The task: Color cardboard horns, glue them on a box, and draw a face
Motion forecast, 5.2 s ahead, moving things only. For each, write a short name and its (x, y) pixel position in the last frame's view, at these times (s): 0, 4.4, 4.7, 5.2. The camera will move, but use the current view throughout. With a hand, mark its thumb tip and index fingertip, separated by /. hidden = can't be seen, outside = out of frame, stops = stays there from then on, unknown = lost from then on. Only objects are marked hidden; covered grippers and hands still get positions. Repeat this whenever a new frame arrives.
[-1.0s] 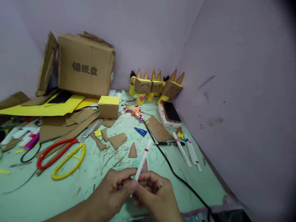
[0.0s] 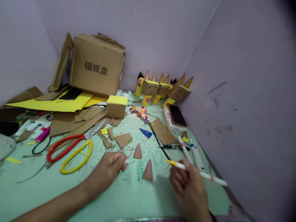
white marker with yellow tip and red band: (198, 173) (160, 150) stops
right hand: (173, 163)/(179, 184) (149, 146)/(150, 153) (149, 146)/(151, 155) (150, 147)/(152, 156)

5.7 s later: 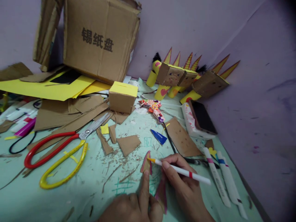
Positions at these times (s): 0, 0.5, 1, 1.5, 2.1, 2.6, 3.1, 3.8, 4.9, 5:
white marker with yellow tip and red band: (179, 171) (178, 172) (178, 169) (179, 172) (180, 172) (180, 173) (182, 177) (176, 180) (178, 178) (179, 178)
left hand: (149, 195)/(146, 204) (151, 196)/(146, 204) (147, 199)/(144, 205) (140, 172)/(149, 169) (150, 148)/(148, 147) (150, 150)/(147, 146) (149, 150)/(147, 147) (149, 150)/(146, 148) stops
right hand: (164, 162)/(164, 170) (162, 162)/(164, 173) (162, 161)/(164, 173) (163, 163)/(165, 173) (164, 163)/(165, 175) (163, 163)/(165, 175) (164, 164)/(163, 173) (159, 169)/(160, 181) (162, 169)/(164, 181) (161, 170)/(164, 182)

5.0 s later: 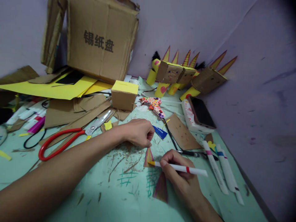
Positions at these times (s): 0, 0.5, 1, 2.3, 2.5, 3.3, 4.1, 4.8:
white marker with yellow tip and red band: (178, 168) (176, 163) (177, 163) (195, 177) (200, 174) (192, 174) (187, 173) (185, 170)
white marker cap: hidden hidden hidden hidden (144, 129) (133, 149) hidden hidden
left hand: (148, 144)/(147, 143) (148, 145)/(147, 143) (148, 146)/(147, 143) (152, 142)/(148, 141) (153, 131)/(154, 135) (142, 148)/(143, 152) (146, 146)/(145, 145) (146, 146)/(144, 145)
right hand: (162, 161)/(164, 172) (160, 154)/(159, 159) (161, 154)/(160, 160) (175, 166)/(175, 177) (180, 161)/(179, 170) (175, 163)/(174, 171) (169, 163)/(169, 171) (170, 162)/(170, 172)

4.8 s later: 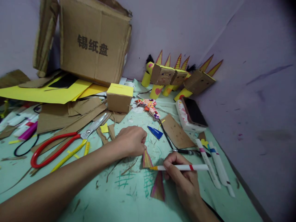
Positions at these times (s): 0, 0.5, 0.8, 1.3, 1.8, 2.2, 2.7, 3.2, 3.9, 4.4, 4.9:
white marker with yellow tip and red band: (180, 168) (176, 162) (176, 161) (182, 164) (177, 163) (184, 164) (180, 167) (176, 167) (181, 165) (179, 165) (174, 167)
right hand: (165, 161)/(166, 171) (161, 156)/(159, 161) (163, 156)/(161, 157) (167, 159)/(165, 165) (165, 158)/(163, 162) (169, 158)/(167, 163) (167, 162)/(166, 170) (162, 160)/(159, 164) (166, 159)/(164, 166) (166, 160)/(165, 168) (160, 161)/(157, 166)

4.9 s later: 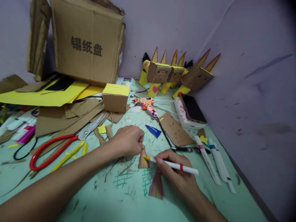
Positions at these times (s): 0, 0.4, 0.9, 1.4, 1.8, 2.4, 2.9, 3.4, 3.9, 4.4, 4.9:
right hand: (157, 159)/(155, 165) (159, 158)/(156, 164) (156, 163)/(155, 171) (158, 163)/(158, 172) (156, 162)/(154, 169) (156, 164)/(156, 174) (161, 161)/(160, 172) (160, 156)/(160, 167) (155, 157)/(155, 167) (157, 153)/(155, 161) (156, 154)/(155, 162)

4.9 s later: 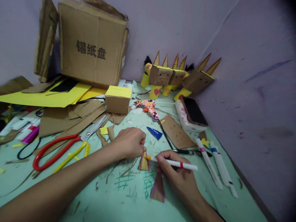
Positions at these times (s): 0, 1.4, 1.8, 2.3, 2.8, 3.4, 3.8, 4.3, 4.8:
white marker with yellow tip and red band: (172, 163) (171, 161) (175, 166) (186, 167) (208, 194) (208, 193) (189, 173) (179, 169) (178, 170)
wedge-shaped cardboard scrap: hidden hidden hidden hidden (136, 163) (136, 159) (124, 138) hidden hidden
left hand: (144, 149)/(140, 148) (143, 149)/(140, 148) (143, 149)/(140, 148) (143, 141)/(138, 146) (122, 174)/(133, 162) (134, 165)/(133, 150) (130, 151)/(132, 153) (139, 155)/(138, 157) (143, 154)/(137, 157)
right hand: (158, 156)/(157, 165) (159, 156)/(156, 162) (161, 158)/(162, 169) (172, 156)/(168, 165) (193, 180)/(184, 182) (191, 178)/(182, 180) (172, 164)/(168, 169) (167, 160)/(165, 168) (165, 160)/(163, 169)

